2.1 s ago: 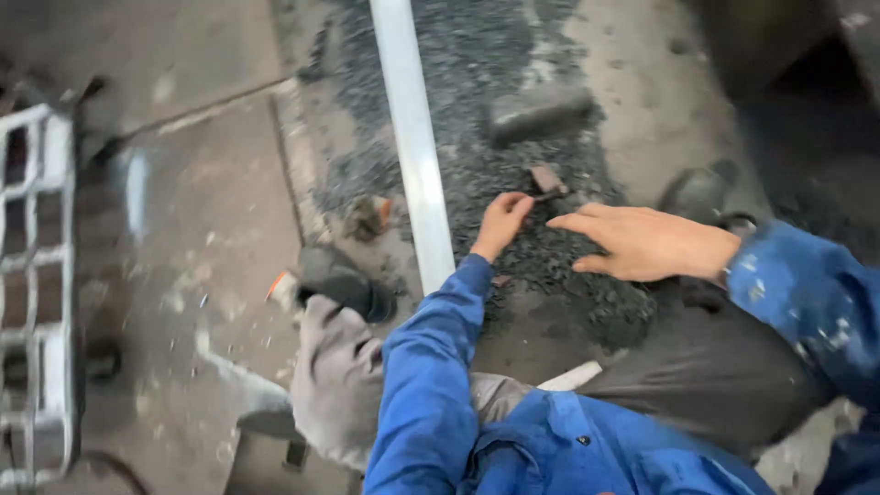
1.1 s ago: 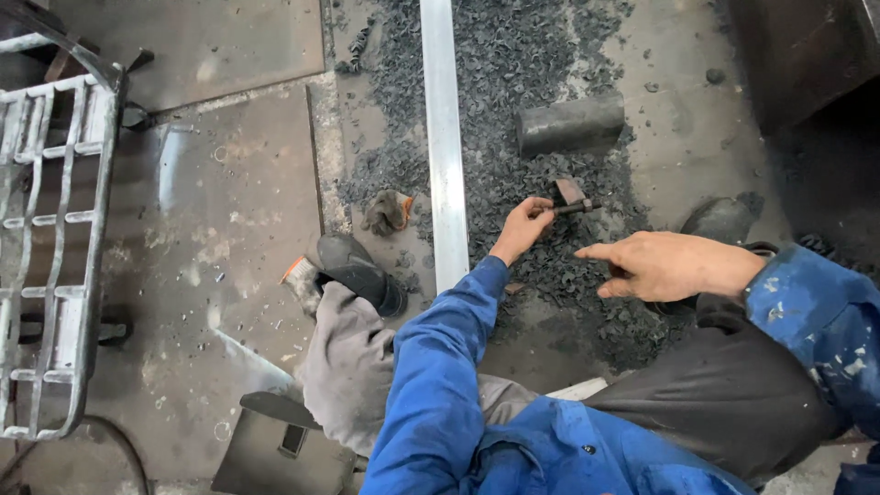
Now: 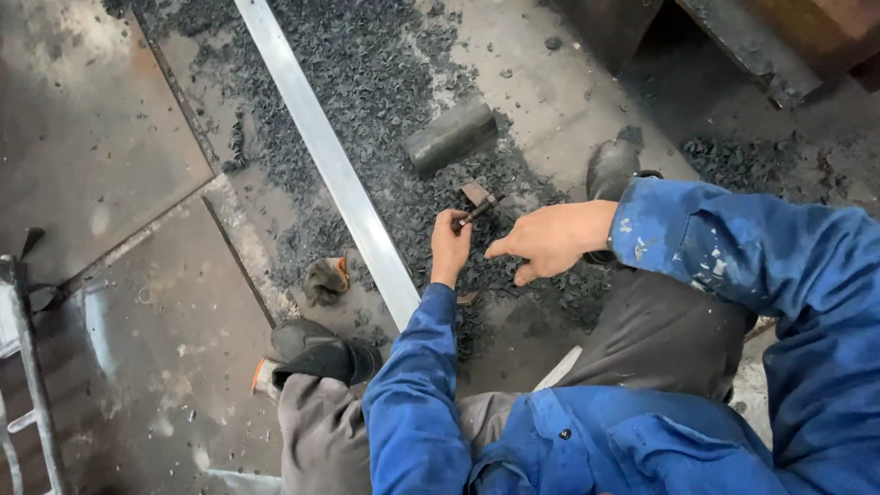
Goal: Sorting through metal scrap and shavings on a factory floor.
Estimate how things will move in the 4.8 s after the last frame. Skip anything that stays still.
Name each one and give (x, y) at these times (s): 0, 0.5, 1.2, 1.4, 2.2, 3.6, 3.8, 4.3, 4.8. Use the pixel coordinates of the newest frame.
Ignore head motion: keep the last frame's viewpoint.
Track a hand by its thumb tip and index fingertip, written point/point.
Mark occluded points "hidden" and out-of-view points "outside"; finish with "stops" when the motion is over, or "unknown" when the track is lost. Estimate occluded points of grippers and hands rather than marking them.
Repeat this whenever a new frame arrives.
left hand: (469, 224)/(463, 215) (449, 214)/(461, 227) (467, 213)/(475, 223) (478, 219)/(467, 208) (467, 212)/(461, 205) stops

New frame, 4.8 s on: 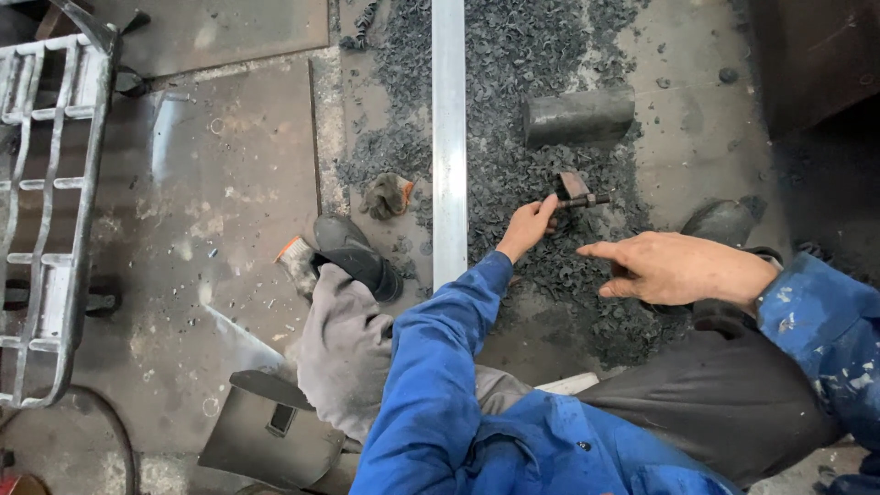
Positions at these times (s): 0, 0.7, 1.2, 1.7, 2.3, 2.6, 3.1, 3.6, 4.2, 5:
rusty metal clamp with threaded bolt: (577, 193) (580, 192) (579, 191) (581, 189) (577, 186) (581, 193) (588, 156) (592, 164) (588, 167) (583, 172)
left hand: (555, 200)/(555, 210) (557, 201)/(557, 214) (556, 200)/(559, 210) (555, 195)/(557, 209) (556, 206)/(556, 190) (533, 171)/(529, 160) (492, 265)/(502, 228) (485, 261)/(494, 235) (482, 250)/(483, 225) (487, 257)/(486, 230)
right hand: (601, 297)/(573, 249) (604, 296)/(576, 249) (603, 295)/(576, 248) (606, 292)/(578, 245) (606, 291)/(580, 245) (601, 225)/(591, 211) (585, 197)/(569, 177) (587, 206)/(578, 195) (584, 213)/(569, 202) (577, 206)/(562, 197)

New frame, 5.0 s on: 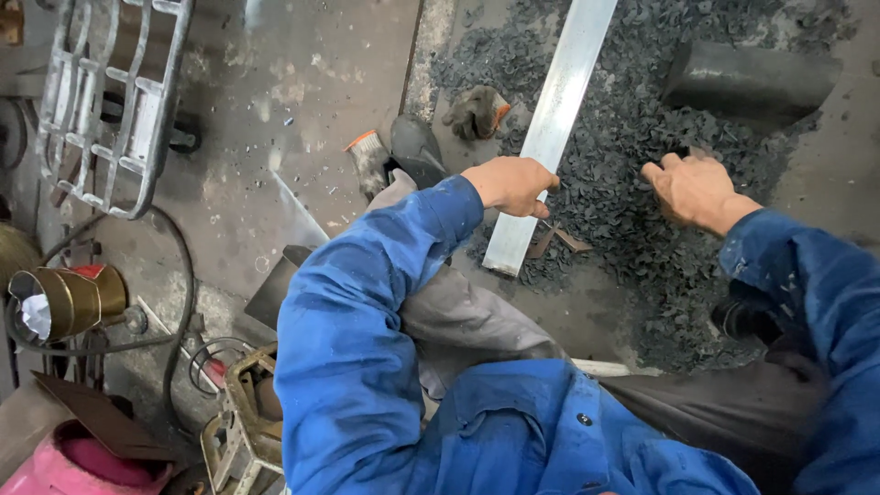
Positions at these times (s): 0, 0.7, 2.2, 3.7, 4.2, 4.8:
left hand: (543, 218)/(553, 188) (548, 218)/(559, 184) (560, 213)/(575, 180) stops

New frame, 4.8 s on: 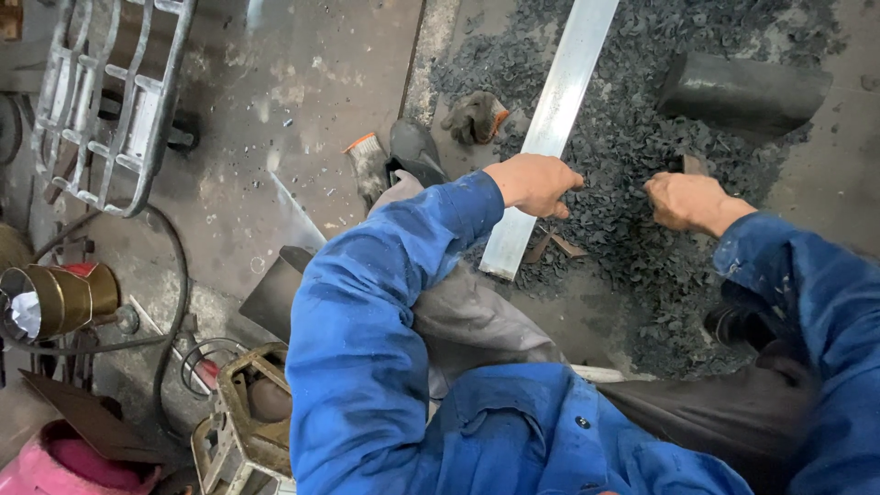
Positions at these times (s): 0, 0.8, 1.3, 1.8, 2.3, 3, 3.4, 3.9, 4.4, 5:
rusty metal clamp with threaded bolt: (694, 166) (686, 160) (690, 166) (694, 172) (680, 183) (679, 176) (680, 171) (684, 169) (684, 163) (686, 161)
left hand: (561, 218)/(578, 183) (560, 217)/(576, 183) (565, 216)/(582, 184) (551, 226)/(564, 194) (543, 225)/(554, 197) (541, 225)/(553, 195) (538, 220)/(552, 190) (538, 219)/(552, 191) (538, 218)/(551, 187) (543, 216)/(555, 183)
right hand: (659, 208)/(654, 198) (658, 203)/(645, 182) (658, 211)/(646, 190) (636, 204)/(636, 193) (624, 209)/(623, 201) (622, 202)/(624, 195) (631, 211)/(628, 194) (637, 201)/(631, 191) (636, 196)/(635, 190) (640, 198)/(640, 192)

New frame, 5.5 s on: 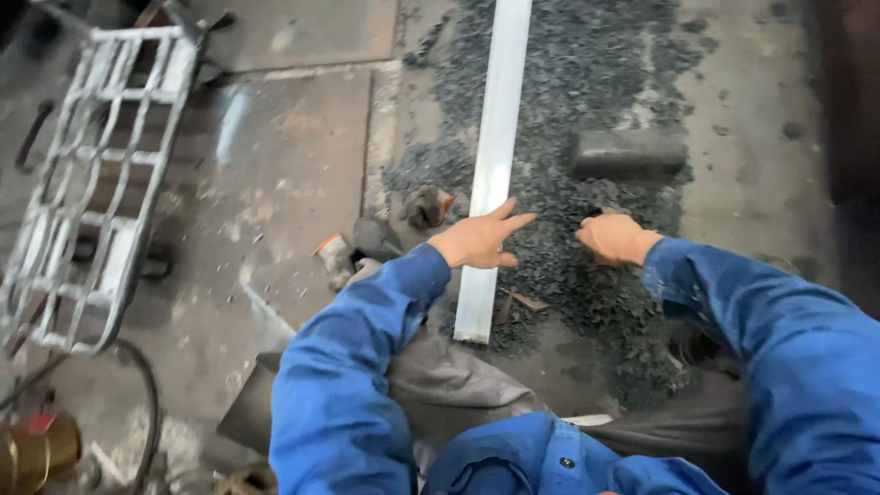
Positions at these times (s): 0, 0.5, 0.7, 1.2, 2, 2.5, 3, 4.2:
left hand: (511, 263)/(532, 214) (518, 263)/(534, 219) (524, 262)/(542, 212) (523, 260)/(550, 215) (553, 212)/(545, 205) (541, 258)/(559, 223) (532, 263)/(543, 227) (540, 265)/(554, 228)
right hand: (598, 253)/(591, 243) (601, 244)/(585, 234) (596, 243)/(587, 235) (605, 248)/(583, 240) (597, 244)/(591, 240) (597, 238)/(593, 235) (605, 247)/(593, 238) (615, 245)/(596, 228)

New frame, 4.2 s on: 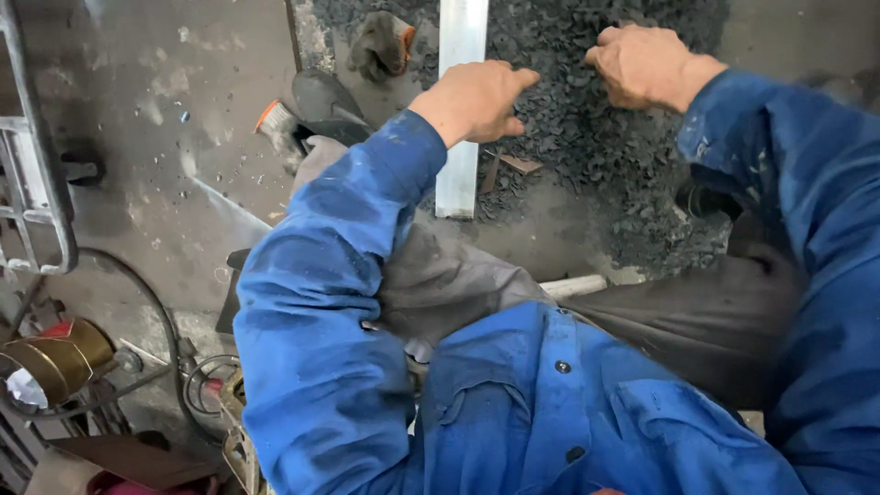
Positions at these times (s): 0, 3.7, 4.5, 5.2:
left hand: (516, 127)/(532, 71) (495, 155)/(510, 107) (497, 156)/(515, 107) (492, 174)/(511, 127)

